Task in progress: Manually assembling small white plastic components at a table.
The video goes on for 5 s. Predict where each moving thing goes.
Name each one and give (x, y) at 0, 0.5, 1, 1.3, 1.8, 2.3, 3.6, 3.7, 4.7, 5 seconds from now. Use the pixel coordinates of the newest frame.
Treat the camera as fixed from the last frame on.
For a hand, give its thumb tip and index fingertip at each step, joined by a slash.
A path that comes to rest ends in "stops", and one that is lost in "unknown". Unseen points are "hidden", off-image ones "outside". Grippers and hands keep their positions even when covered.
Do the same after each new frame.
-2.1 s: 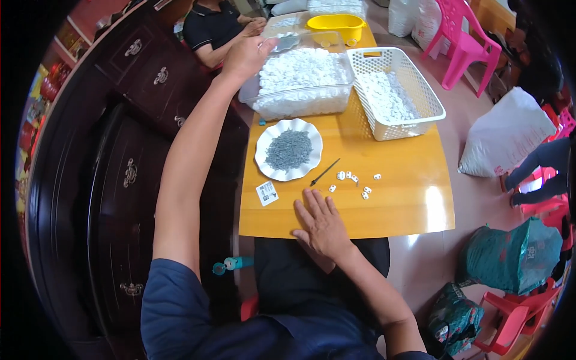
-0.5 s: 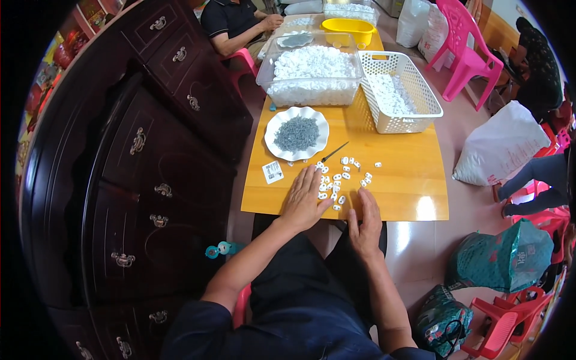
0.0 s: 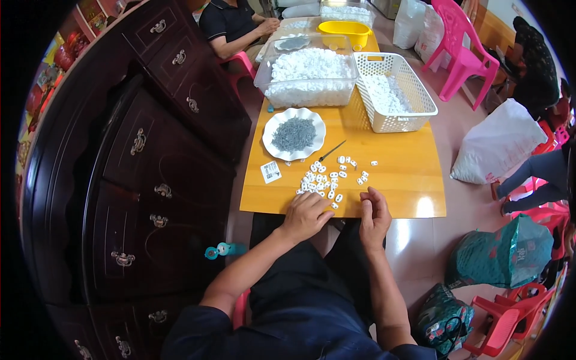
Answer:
left hand: (330, 213)/(329, 205) (335, 184)/(333, 183) (339, 168)/(340, 167) (339, 168)/(339, 167) (362, 195)/(364, 192) (352, 179)/(355, 173) (350, 166)/(346, 164) (349, 166)/(345, 164) (355, 204)/(350, 197) (356, 206)/(353, 200)
right hand: (367, 201)/(369, 190) (371, 198)/(370, 191) (372, 197)/(370, 191) (371, 197)/(368, 191) (370, 194)/(361, 195) (367, 196)/(365, 191) (370, 194)/(369, 190) (369, 194)/(368, 190) (360, 198)/(355, 203) (361, 199)/(355, 205)

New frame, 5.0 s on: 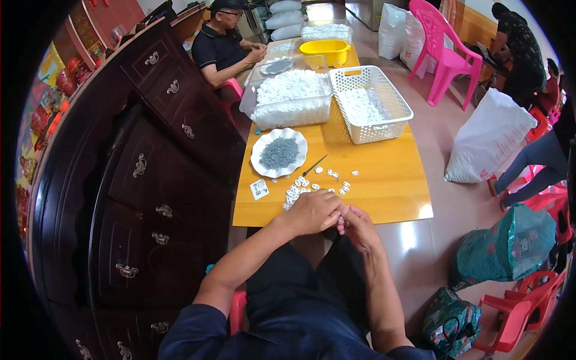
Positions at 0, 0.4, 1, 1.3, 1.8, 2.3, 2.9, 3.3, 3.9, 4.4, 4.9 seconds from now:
small white plastic shell: hidden hidden (338, 209) (340, 209) (337, 209) (337, 211) (350, 204) (351, 204) (360, 202) (357, 202) (346, 207)
small white oval plastic cover: hidden (330, 191) (330, 191) (330, 191) (330, 191) (330, 191) (330, 191) (330, 191) (334, 190) (337, 190) (337, 201)
left hand: (338, 215)/(335, 209) (337, 212)/(337, 208) (330, 208)/(329, 208) (332, 207)/(330, 207) (332, 209)/(329, 209) (332, 210)/(330, 210) (311, 187)/(311, 184) (316, 176)/(317, 170) (332, 188)/(329, 186) (335, 192)/(333, 189) (336, 205)/(339, 197)
right hand: (344, 208)/(339, 214) (344, 208)/(339, 213) (345, 206)/(341, 204) (342, 209)/(340, 205) (340, 209)/(339, 207) (339, 211)/(338, 209) (351, 204)/(351, 202) (353, 204)/(352, 202) (362, 201)/(362, 199) (358, 201)/(358, 199) (348, 206)/(347, 202)

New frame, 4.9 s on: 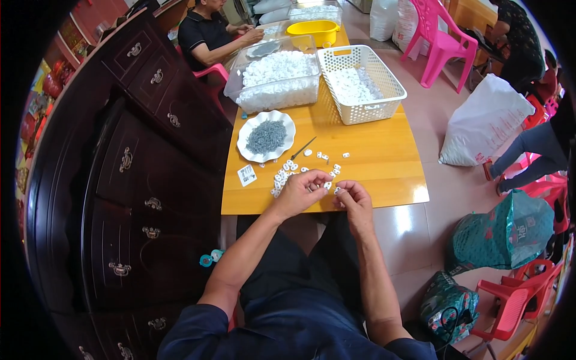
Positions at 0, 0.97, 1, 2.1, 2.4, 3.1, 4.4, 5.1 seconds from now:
left hand: (326, 189)/(330, 181) (328, 192)/(332, 182) (328, 192)/(332, 182) (333, 200)/(338, 184) (336, 199)/(337, 184) (335, 200)/(336, 188) (337, 195)/(338, 186) (317, 192)/(314, 185)
right hand: (340, 190)/(338, 186) (339, 189)/(338, 187) (339, 189)/(338, 187) (336, 191)/(332, 192) (340, 188)/(335, 192) (340, 190)/(333, 194) (344, 187)/(337, 193) (361, 187)/(365, 186)

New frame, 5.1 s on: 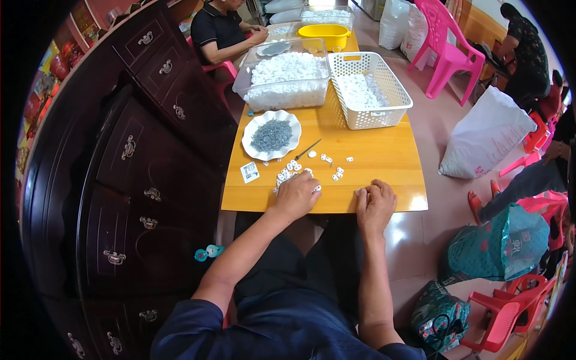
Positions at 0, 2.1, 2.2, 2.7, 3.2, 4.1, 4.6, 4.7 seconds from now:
left hand: (319, 194)/(316, 186) (336, 185)/(334, 183) (337, 186)/(336, 185) (334, 217)/(334, 206) (327, 197)/(328, 194) (335, 179)/(336, 174) (333, 167)/(329, 165) (334, 165)/(330, 164)
right hand: (363, 191)/(367, 190) (349, 192)/(350, 188) (349, 192)/(349, 187) (353, 189)/(355, 186) (342, 188)/(336, 188) (355, 189)/(354, 181) (361, 187)/(359, 184) (360, 187)/(358, 184)

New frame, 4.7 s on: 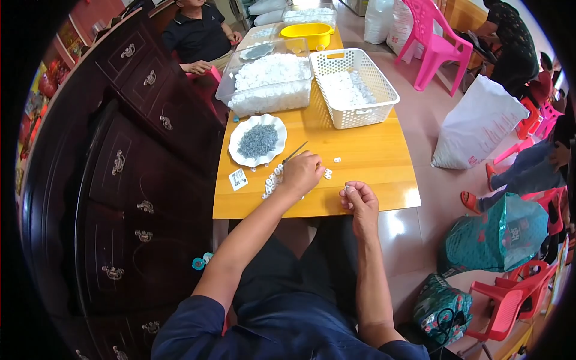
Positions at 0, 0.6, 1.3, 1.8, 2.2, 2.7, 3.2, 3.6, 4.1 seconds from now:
left hand: (322, 167)/(318, 166) (318, 167)/(316, 168) (336, 181)/(333, 180) (336, 196)/(335, 194) (333, 197)/(331, 194) (327, 192)/(321, 195) (326, 191)/(318, 203) (331, 188)/(331, 201) (319, 203)/(319, 210)
right hand: (349, 187)/(347, 185) (350, 187)/(348, 185) (346, 189)/(341, 192) (344, 193)/(339, 198) (341, 192)/(338, 196) (333, 194)/(331, 197) (333, 195)/(330, 198) (338, 192)/(335, 197) (338, 189)/(337, 194)

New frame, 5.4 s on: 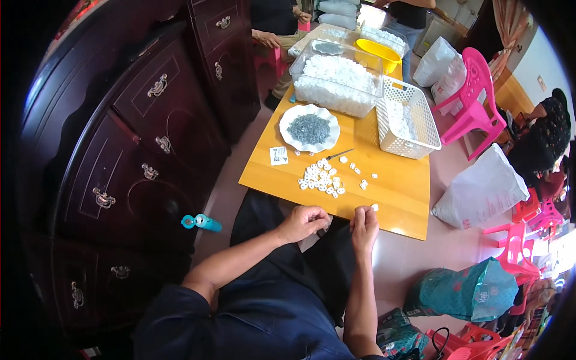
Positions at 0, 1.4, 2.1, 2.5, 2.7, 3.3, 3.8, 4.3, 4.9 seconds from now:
small white plastic shell: hidden (331, 214) (330, 213) (331, 214) (329, 214) (339, 210) (348, 208) stops
left hand: (328, 222)/(329, 223) (325, 211)/(323, 211) (324, 211)/(324, 210) (327, 213)/(324, 212) (326, 213)/(324, 212) (330, 203)/(330, 200) (337, 192)/(338, 187) (346, 197)/(342, 195) (346, 235)/(348, 231)
right hand: (360, 207)/(356, 212) (334, 214)/(335, 209) (332, 214)/(335, 209) (332, 213)/(337, 211) (331, 214)/(336, 213) (342, 210)/(347, 207) (352, 207)/(356, 206) (356, 206)/(361, 205) (353, 208)/(356, 205)

